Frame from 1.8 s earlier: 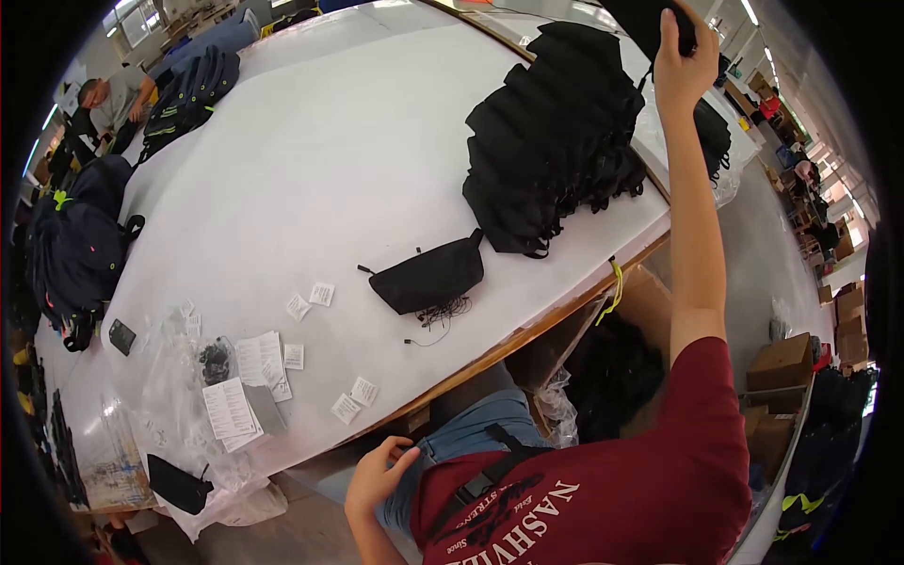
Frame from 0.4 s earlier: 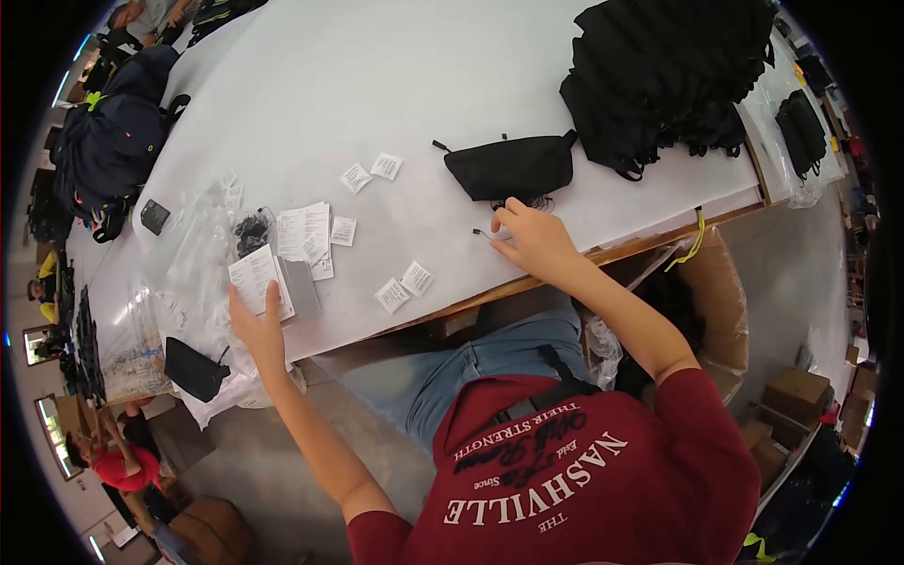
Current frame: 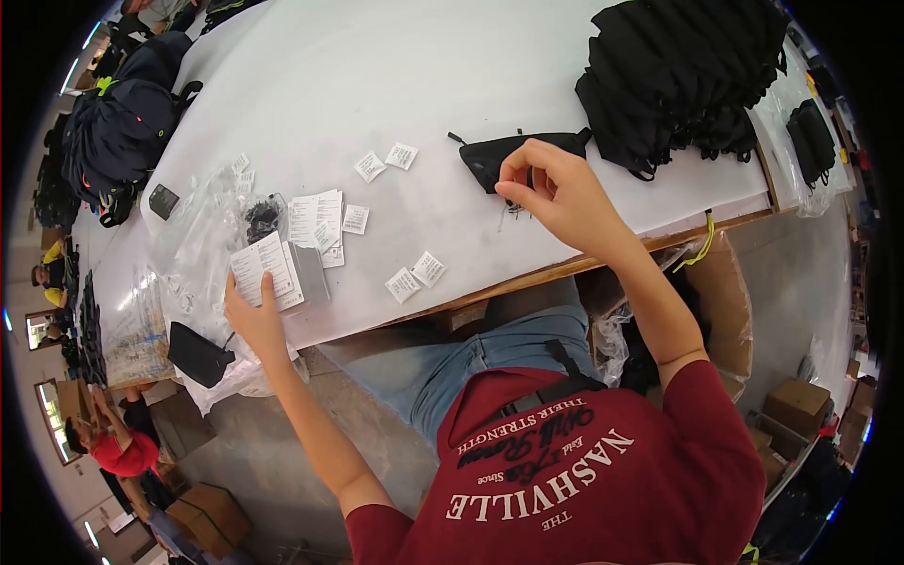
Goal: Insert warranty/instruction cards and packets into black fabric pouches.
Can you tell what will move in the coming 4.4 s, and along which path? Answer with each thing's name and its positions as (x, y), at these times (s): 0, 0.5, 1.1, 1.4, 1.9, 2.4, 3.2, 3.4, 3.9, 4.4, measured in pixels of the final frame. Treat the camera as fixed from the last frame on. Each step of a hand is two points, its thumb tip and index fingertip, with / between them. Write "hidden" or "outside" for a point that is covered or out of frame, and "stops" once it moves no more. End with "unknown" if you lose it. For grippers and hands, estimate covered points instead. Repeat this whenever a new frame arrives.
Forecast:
black zippered fabric pouch: (508, 158) (508, 158) (508, 158) (508, 158) (508, 158) (508, 158) (527, 160) (472, 185) (446, 199) (437, 224)
printed instruction card tag: (260, 268) (303, 285) (420, 293) (429, 294) (454, 320) (469, 326) (513, 274) (500, 285) (516, 288) hidden
thin black tag string: (491, 233) (475, 235) (461, 262) (482, 269) (475, 289) (479, 282) (530, 271) (516, 287) (530, 302) (489, 285)
left hand: (268, 272)/(233, 273) (289, 288)/(276, 286) (440, 290)/(425, 283) (441, 290)/(429, 294) (437, 309)/(444, 303) (472, 291)/(473, 289) (486, 180)/(492, 166) (412, 169)/(422, 151) (490, 275)/(492, 261) (467, 295)/(460, 286)
right hand: (503, 193)/(511, 184) (486, 239)/(487, 226) (465, 263)/(471, 263) (465, 271)/(468, 263) (473, 285)/(476, 276) (487, 298)/(491, 290) (526, 270)/(532, 273) (515, 293)/(523, 294) (532, 297)/(540, 294) (490, 290)/(487, 281)

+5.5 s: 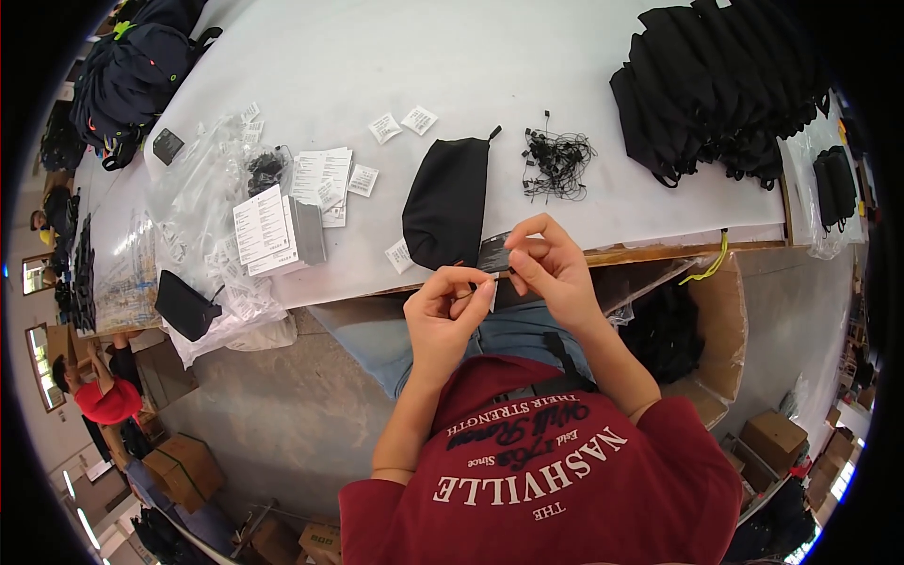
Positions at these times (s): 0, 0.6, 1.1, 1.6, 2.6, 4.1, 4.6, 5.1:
black zippered fabric pouch: (446, 205) (449, 205) (451, 207) (473, 262) (478, 269) (424, 350) (457, 340) (454, 344)
printed instruction card tag: (496, 253) (503, 248) (525, 253) (560, 297) hidden (576, 320) (536, 191) (517, 207)
left hand: (489, 285)/(485, 278) (493, 282)/(488, 284) (525, 315)/(522, 307) (573, 376)/(574, 366) (470, 293)/(482, 270) (422, 366)/(415, 355) (468, 351)/(466, 332) (471, 349)/(468, 323)
right hand: (511, 258)/(509, 250) (499, 269)/(499, 256) (556, 205)/(544, 196) (511, 254)/(503, 259) (524, 271)/(528, 265) (575, 319)/(556, 298) (538, 185)/(528, 197) (534, 187)/(519, 203)

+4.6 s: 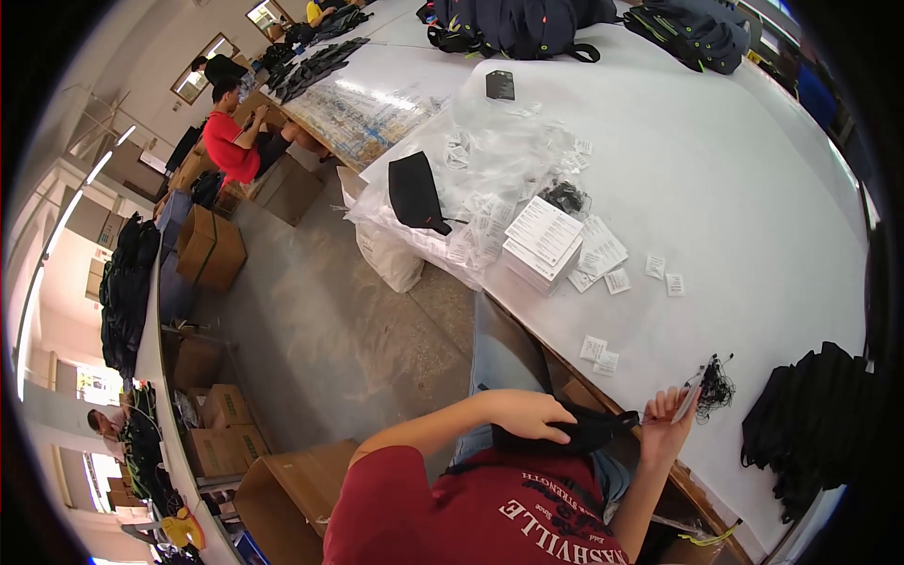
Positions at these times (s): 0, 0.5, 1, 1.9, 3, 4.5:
black zippered fabric pouch: (576, 429) (574, 431) (594, 444) (623, 379) (596, 405) (623, 381)
printed instruction card tag: (689, 394) (665, 391) (654, 388) (635, 371) hidden hidden
small white desiccant packet: (593, 349) (593, 349) (593, 349) hidden (622, 343) hidden
left hand: (569, 442)/(570, 430) (576, 443)/(580, 426) (582, 457)/(589, 441) (607, 407)/(616, 392) (620, 343)/(619, 327) (613, 394)/(620, 372)
right hand: (693, 391)/(683, 393) (685, 389)/(668, 390) (666, 388)/(646, 395) (645, 391)/(652, 404) (614, 449)/(621, 445) (682, 344)/(689, 331)

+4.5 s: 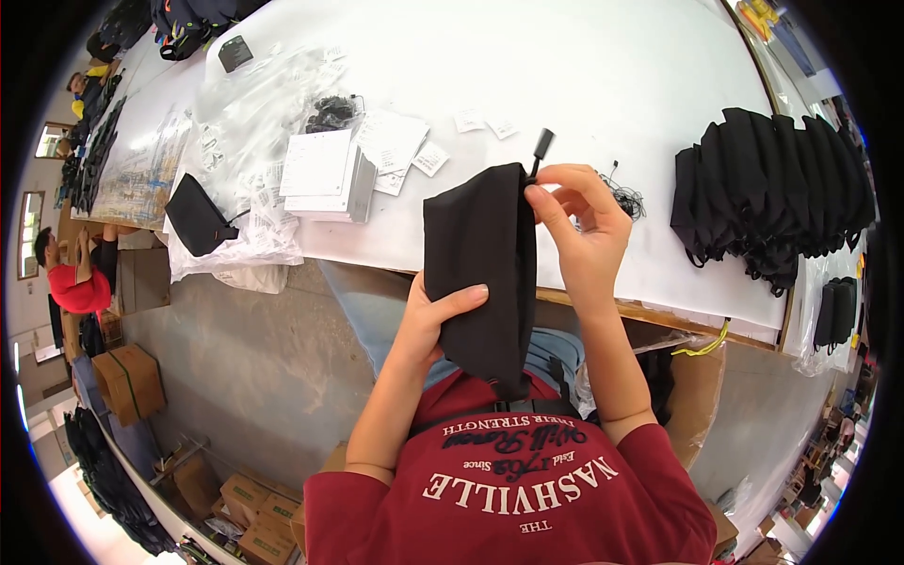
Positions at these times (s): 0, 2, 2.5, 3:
black zippered fabric pouch: (483, 271) (502, 291) (712, 183) (851, 347)
left hand: (482, 291)/(481, 257) (435, 295)/(435, 273) (450, 300)/(466, 285) (461, 305)/(470, 302)
right hand: (530, 191)/(531, 172) (557, 291)/(559, 270) (744, 228)/(761, 213) (832, 359)/(832, 365)

